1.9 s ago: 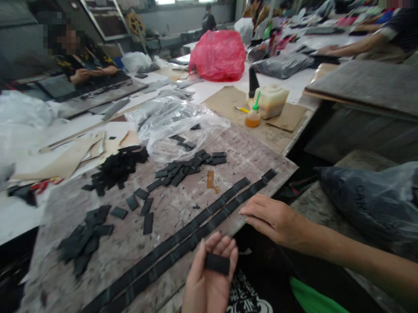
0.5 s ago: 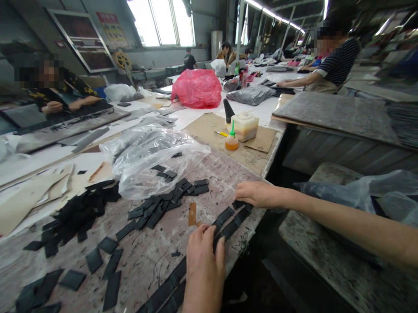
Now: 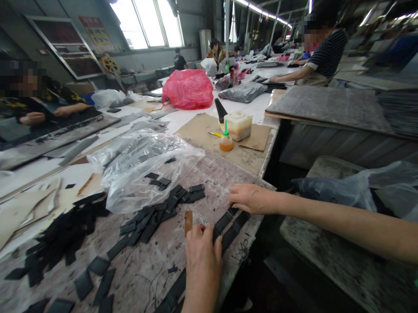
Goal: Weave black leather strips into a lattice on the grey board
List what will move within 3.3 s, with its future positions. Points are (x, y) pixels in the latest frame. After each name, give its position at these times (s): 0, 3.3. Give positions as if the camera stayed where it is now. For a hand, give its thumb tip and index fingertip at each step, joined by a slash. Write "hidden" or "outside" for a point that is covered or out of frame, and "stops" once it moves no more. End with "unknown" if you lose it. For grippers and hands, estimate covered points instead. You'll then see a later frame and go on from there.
left hand: (215, 235)/(216, 228) (144, 269)/(152, 267)

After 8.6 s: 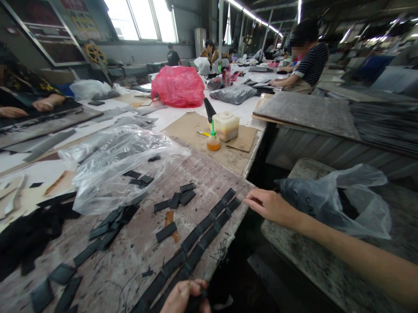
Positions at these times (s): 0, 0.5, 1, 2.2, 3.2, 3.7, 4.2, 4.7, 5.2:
bunch of black leather strips: hidden hidden hidden (218, 311) (221, 303) (209, 305) (205, 301) (210, 306) outside
small black leather strip: hidden hidden hidden (225, 267) (238, 203) stops
small black leather strip: hidden hidden hidden hidden hidden hidden (200, 296) (208, 263) (220, 263)
right hand: (245, 202)/(249, 207) (226, 226)/(230, 243) unknown

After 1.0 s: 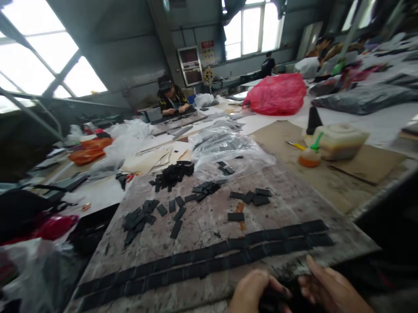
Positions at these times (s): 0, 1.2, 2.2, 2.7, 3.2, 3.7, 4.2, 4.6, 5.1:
bunch of black leather strips: hidden outside outside (293, 304) (288, 297) (295, 305) outside outside outside
small black leather strip: hidden (317, 288) (337, 239) (334, 238) (337, 238) stops
small black leather strip: hidden hidden hidden hidden (284, 288) (296, 268) (314, 278) (338, 275) (331, 226)

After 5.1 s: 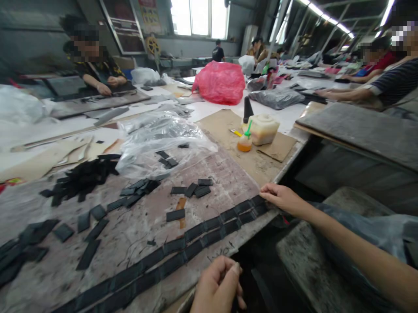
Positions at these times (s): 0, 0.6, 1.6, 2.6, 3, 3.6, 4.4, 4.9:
bunch of black leather strips: (234, 304) (179, 285) hidden hidden hidden outside outside hidden
small black leather strip: hidden hidden (68, 257) outside outside outside stops
left hand: (244, 260)/(241, 276) (189, 244)/(190, 255) (56, 263)/(101, 249) outside unknown
right hand: (261, 194)/(262, 198) (231, 193)/(229, 188) (91, 247)/(91, 252) outside outside outside outside outside

